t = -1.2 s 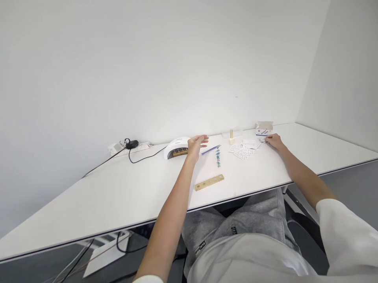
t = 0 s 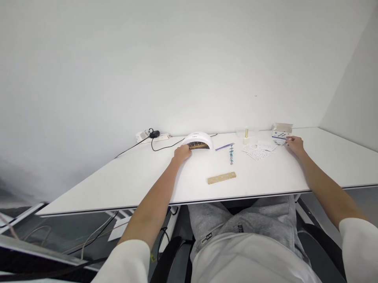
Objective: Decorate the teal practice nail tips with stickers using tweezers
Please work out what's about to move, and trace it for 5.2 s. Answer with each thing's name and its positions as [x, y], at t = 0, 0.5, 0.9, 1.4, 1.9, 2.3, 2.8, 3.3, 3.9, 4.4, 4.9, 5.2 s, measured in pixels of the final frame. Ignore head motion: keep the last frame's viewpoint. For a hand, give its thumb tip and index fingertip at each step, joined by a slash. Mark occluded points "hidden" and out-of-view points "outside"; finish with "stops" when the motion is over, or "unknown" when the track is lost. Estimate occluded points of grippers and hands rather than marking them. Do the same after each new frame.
wooden holder with five nail tips: [198, 145] [198, 145] [197, 147] [194, 149] [197, 152] [208, 137] [215, 142] [217, 141] [220, 140] [308, 133] [351, 156] [352, 155]
right hand: [287, 142]/[285, 138] [287, 142]/[285, 139] [286, 142]/[284, 139] [287, 140]/[285, 139] [286, 139]/[284, 139] [242, 145]/[240, 138] [224, 150]/[225, 141] [226, 146]/[227, 141] [227, 146]/[228, 142] [312, 142]/[319, 142] [353, 162]/[363, 167] [353, 163]/[360, 167]

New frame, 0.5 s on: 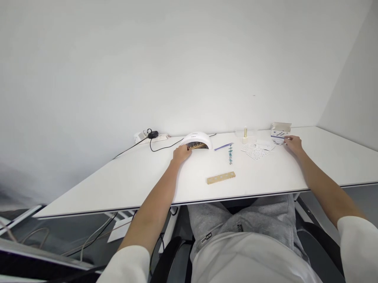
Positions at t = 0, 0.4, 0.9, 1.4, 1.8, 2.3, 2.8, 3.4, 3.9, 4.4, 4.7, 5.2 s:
wooden holder with five nail tips: [197, 145] [196, 147] [193, 149] [196, 152] [207, 137] [214, 142] [216, 141] [219, 140] [306, 132] [349, 154] [350, 154] [351, 158]
right hand: [286, 141]/[284, 138] [285, 141]/[284, 138] [286, 139]/[284, 138] [285, 138]/[283, 138] [242, 144]/[239, 137] [223, 150]/[224, 141] [225, 146]/[226, 140] [227, 145]/[227, 141] [311, 141]/[318, 140] [352, 161]/[362, 165] [351, 162]/[359, 165] [375, 165]/[375, 161]

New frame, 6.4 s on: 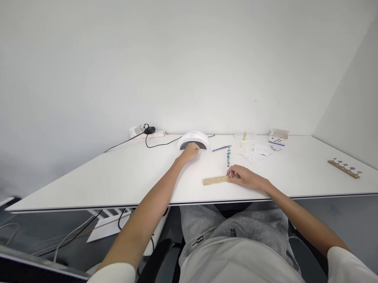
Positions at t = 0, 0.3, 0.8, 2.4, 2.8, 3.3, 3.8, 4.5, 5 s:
empty wooden holder strip: [217, 179] [216, 179] [190, 165] [189, 161] stops
white sticker sheet: [263, 150] [263, 150] [263, 150] [263, 150] [263, 150] [264, 150] [264, 144] [247, 144] [247, 144]
left hand: [193, 154]/[193, 150] [193, 154]/[193, 151] [180, 144]/[184, 145] [202, 140]/[206, 143] [216, 144]/[218, 144] [216, 148]/[216, 148] [216, 148]/[217, 149] [218, 151]/[224, 149] [217, 151]/[221, 152]
right hand: [229, 180]/[228, 177] [228, 180]/[228, 178] [200, 164]/[200, 164] [265, 145]/[268, 145] [260, 152]/[267, 147] [259, 152]/[269, 147] [267, 143]/[268, 139] [251, 143]/[252, 141] [250, 143]/[251, 141]

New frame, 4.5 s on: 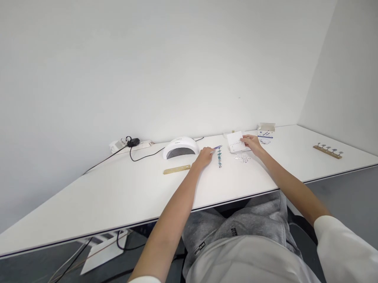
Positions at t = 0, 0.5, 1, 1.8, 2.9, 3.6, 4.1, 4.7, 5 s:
blue-purple tweezers: [216, 148] [215, 150] [211, 142] [211, 153] [211, 153] [215, 154] stops
left hand: [210, 153]/[215, 150] [209, 153]/[213, 153] [205, 150]/[208, 145] [204, 155]/[207, 154] [206, 155]/[208, 155] [210, 156]/[211, 155] stops

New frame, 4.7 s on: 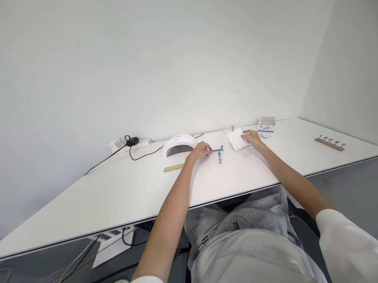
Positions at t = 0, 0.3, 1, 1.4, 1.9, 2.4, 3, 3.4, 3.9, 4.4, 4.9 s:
blue-purple tweezers: [215, 150] [215, 150] [214, 151] [212, 151] [210, 153] [208, 152] [205, 154] [201, 140] [219, 136] [223, 141] [223, 141]
left hand: [211, 152]/[212, 153] [211, 153]/[213, 152] [210, 154]/[211, 153] [209, 153]/[211, 153] [206, 155]/[208, 153] [203, 154]/[206, 153] [200, 156]/[203, 155] [200, 142]/[200, 142] [217, 138]/[220, 137] [222, 141]/[222, 144] [221, 142]/[222, 145]

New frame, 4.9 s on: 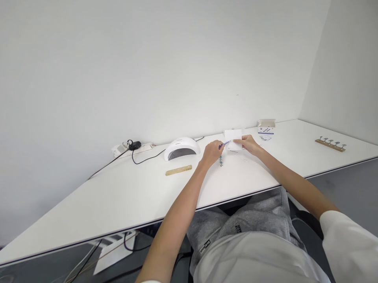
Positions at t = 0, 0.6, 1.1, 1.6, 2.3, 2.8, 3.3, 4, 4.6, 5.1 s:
blue-purple tweezers: [224, 144] [225, 144] [224, 145] [224, 145] [224, 144] [224, 144] [224, 143] [224, 144] [216, 135] [213, 134]
white sticker sheet: [233, 140] [233, 140] [233, 140] [233, 141] [233, 141] [233, 140] [233, 140] [237, 141] [252, 146] [252, 146]
left hand: [223, 145]/[223, 148] [224, 145]/[224, 148] [223, 145]/[224, 149] [224, 145]/[224, 149] [224, 145]/[224, 149] [224, 144]/[225, 147] [224, 145]/[224, 147] [225, 144]/[225, 147] [217, 137]/[216, 137] [214, 135]/[214, 137]
right hand: [232, 141]/[234, 141] [232, 141]/[234, 142] [232, 141]/[235, 142] [232, 142]/[235, 142] [232, 141]/[234, 141] [232, 139]/[234, 141] [233, 136]/[235, 141] [238, 137]/[242, 142] [230, 160]/[229, 158] [223, 167]/[223, 163]

